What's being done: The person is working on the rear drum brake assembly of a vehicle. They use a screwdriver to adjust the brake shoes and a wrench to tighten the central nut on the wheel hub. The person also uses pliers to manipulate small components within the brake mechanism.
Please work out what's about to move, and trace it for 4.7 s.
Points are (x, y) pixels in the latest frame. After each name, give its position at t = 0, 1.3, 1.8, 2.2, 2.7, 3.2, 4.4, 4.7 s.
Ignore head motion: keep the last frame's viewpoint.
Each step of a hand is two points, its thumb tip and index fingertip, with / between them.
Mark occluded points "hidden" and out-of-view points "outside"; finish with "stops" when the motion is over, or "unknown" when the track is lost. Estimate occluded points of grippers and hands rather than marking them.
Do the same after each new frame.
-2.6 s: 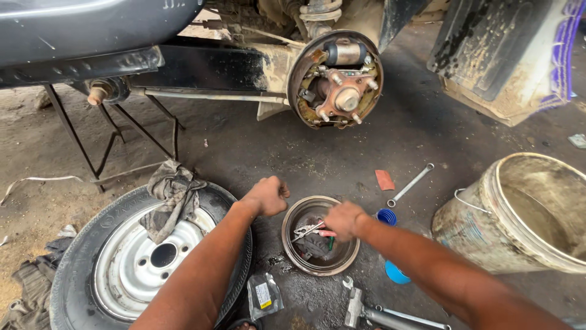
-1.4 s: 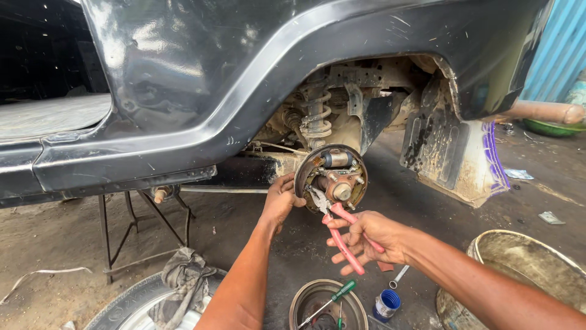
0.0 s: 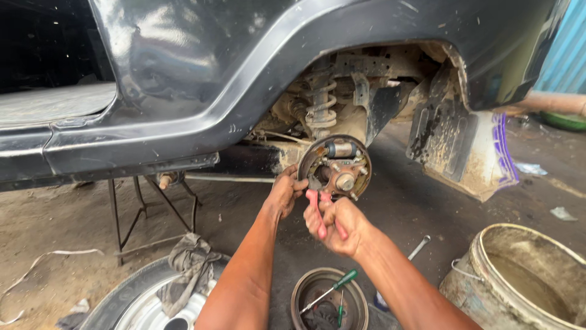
red-handled pliers: (320, 206) (330, 209) (339, 201) (336, 209) (343, 203) (350, 250) (356, 216) (362, 235)
left hand: (305, 182)/(303, 165) (307, 188)/(308, 169) (313, 186)/(300, 166) (309, 190)/(301, 168) (306, 191)/(301, 168) (309, 188)/(301, 167) (312, 191)/(305, 170) (313, 191)/(304, 170)
right hand: (322, 225)/(308, 196) (332, 200)/(322, 210) (337, 211)/(335, 218) (337, 218)/(329, 209) (341, 211)/(342, 218) (358, 262)/(349, 248) (366, 231)/(354, 214) (376, 248)/(365, 233)

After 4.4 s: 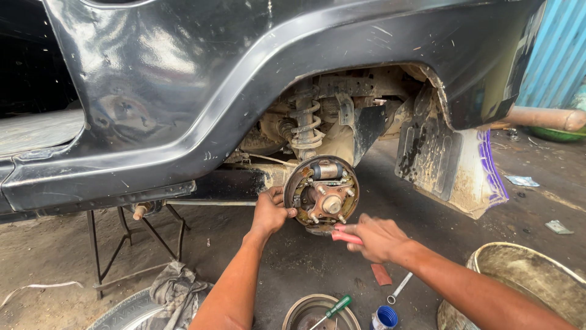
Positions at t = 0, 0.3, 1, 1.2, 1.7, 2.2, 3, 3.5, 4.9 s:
red-handled pliers: (341, 236) (349, 256) (327, 326) stops
long green-handled screwdriver: (327, 316) (327, 316) (327, 316) (327, 316) (326, 308) (393, 190) (365, 176) (365, 168) (362, 186)
left hand: (295, 211)/(288, 189) (296, 211)/(287, 189) (286, 298)/(293, 288) (293, 298)/(296, 286) (303, 264)/(304, 258) (333, 178)/(323, 174) (353, 169)/(337, 148) (346, 168)/(328, 151) (355, 179)/(331, 161)
right hand: (350, 253)/(337, 235) (361, 270)/(350, 254) (355, 325)/(338, 318) (335, 312)/(326, 306) (337, 303)/(329, 294) (378, 201)/(373, 199) (349, 186)/(352, 191) (349, 187)/(351, 181) (346, 203)/(348, 201)

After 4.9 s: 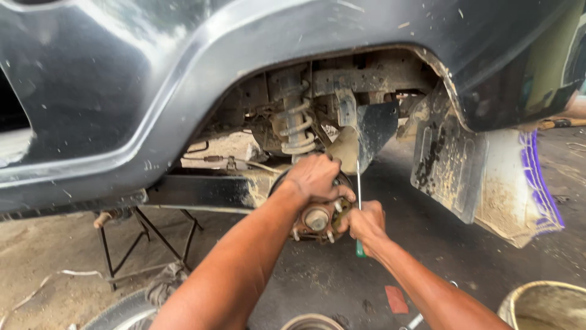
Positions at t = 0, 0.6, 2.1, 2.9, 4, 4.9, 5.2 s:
long green-handled screwdriver: (359, 207) (357, 201) (309, 302) (303, 289) (285, 272) (284, 271) (299, 278)
left hand: (352, 197)/(326, 174) (353, 192)/(331, 165) (308, 256)/(313, 259) (318, 252)/(316, 258) (293, 260)/(297, 272) (282, 268)/(278, 283) (295, 277)/(291, 295)
right hand: (344, 224)/(347, 222) (344, 221)/(346, 217) (310, 288)/(306, 299) (308, 274)/(301, 277) (297, 257)/(291, 255) (342, 222)/(344, 232) (343, 222)/(347, 235)

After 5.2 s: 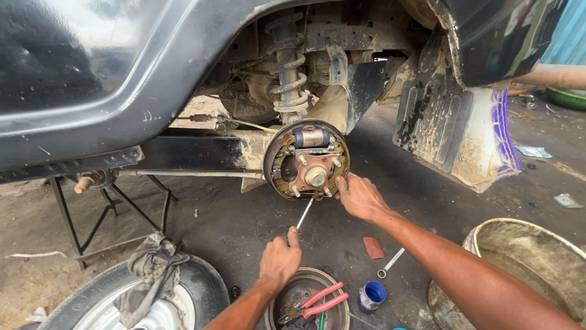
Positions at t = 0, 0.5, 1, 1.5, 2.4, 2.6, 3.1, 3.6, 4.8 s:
long green-handled screwdriver: (296, 231) (280, 222) (278, 223) (283, 225) (303, 221) (343, 198) (290, 221) (294, 228) (304, 237)
left hand: (293, 230)/(287, 248) (279, 218)/(267, 246) (275, 220)/(264, 248) (281, 222)/(268, 251) (303, 211)/(306, 220) (344, 198)/(346, 208) (289, 216)/(295, 232) (296, 219)/(304, 234) (318, 202)/(321, 200)
right hand: (338, 175)/(341, 189) (336, 177)/(340, 192) (337, 173)/(341, 187) (336, 176)/(342, 189) (336, 176)/(340, 187) (334, 179)/(341, 178) (328, 193)/(327, 198) (300, 225)/(298, 228) (289, 249)/(289, 246)

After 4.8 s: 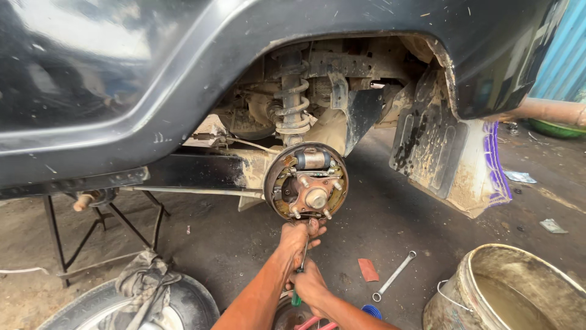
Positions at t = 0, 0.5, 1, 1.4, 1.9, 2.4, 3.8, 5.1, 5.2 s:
long green-handled screwdriver: (303, 258) (304, 261) (306, 261) (308, 259) (307, 262) (297, 258) (300, 267) (284, 255) (285, 260)
left hand: (318, 223)/(321, 220) (311, 219)/(315, 217) (315, 219)/(319, 216) (319, 219)/(323, 219) (318, 218)/(317, 219) (317, 217)/(315, 223) (318, 216)/(316, 220) (303, 229)/(283, 242) (288, 236)/(282, 259)
right hand: (288, 271)/(287, 267) (292, 272)/(296, 271) (293, 271)/(296, 270) (297, 267)/(292, 260) (295, 276)/(297, 274) (282, 265)/(279, 265) (291, 258)/(289, 265) (274, 251)/(273, 245) (285, 235)/(286, 236)

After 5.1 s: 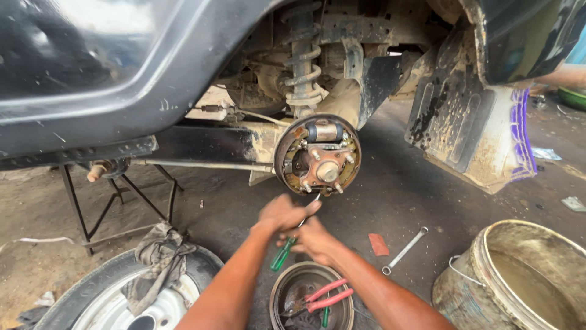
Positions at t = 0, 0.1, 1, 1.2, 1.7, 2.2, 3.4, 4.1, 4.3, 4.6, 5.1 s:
long green-handled screwdriver: (296, 232) (297, 237) (287, 222) (286, 223) (285, 222) (291, 220) (325, 225) (336, 224) (340, 221) (331, 221) (306, 226)
left hand: (315, 207)/(295, 220) (300, 213)/(294, 237) (293, 222)/(280, 225) (289, 224)/(277, 227) (284, 219)/(272, 246) (296, 216)/(286, 223) (326, 223)/(324, 235) (339, 221)/(342, 228) (345, 220)/(352, 228) (333, 218)/(333, 223) (306, 227)/(303, 235)
right hand: (286, 228)/(285, 223) (297, 213)/(298, 214) (349, 179)/(352, 170) (346, 184)/(344, 171) (345, 184)/(345, 168) (348, 183)/(348, 169) (371, 140)/(354, 148) (367, 137)/(354, 150) (369, 138)/(356, 150) (370, 138)/(356, 149) (368, 139)/(352, 145)

